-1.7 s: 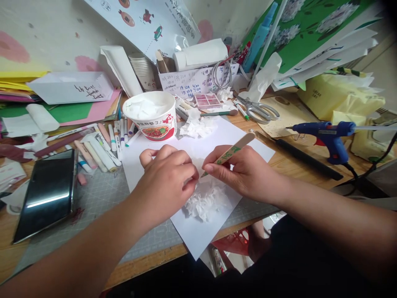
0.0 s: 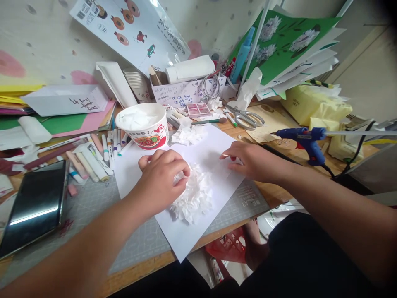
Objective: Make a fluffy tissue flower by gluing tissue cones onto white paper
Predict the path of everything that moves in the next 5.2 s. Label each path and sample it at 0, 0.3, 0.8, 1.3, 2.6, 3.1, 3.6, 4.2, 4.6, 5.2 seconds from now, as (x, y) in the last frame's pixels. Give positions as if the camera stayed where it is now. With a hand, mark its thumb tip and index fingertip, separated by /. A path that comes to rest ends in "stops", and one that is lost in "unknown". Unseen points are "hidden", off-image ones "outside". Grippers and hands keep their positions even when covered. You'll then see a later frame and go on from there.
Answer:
green patterned wooden tweezers: (226, 156) (221, 156) (214, 158) (231, 146) (204, 161) (228, 143) (222, 152) (205, 164) (195, 162) (233, 141)
small white tissue square: (221, 170) (217, 166) (196, 181) (189, 175) (183, 173) hidden hidden hidden hidden hidden
left hand: (179, 176)/(184, 179) (177, 170)/(182, 173) (188, 179)/(197, 170) (182, 180)/(184, 190) (169, 164)/(173, 166) (170, 170)/(172, 170) (183, 181)/(186, 186) (180, 178)/(184, 182) (177, 171)/(182, 172) (163, 177)/(167, 172)
right hand: (229, 164)/(221, 160) (227, 166)/(227, 169) (209, 173)/(212, 176) (219, 137)/(213, 154) (189, 157)/(199, 172) (224, 126)/(217, 150) (212, 141)/(211, 163) (191, 161)/(198, 174) (177, 160)/(191, 173) (231, 128)/(224, 144)

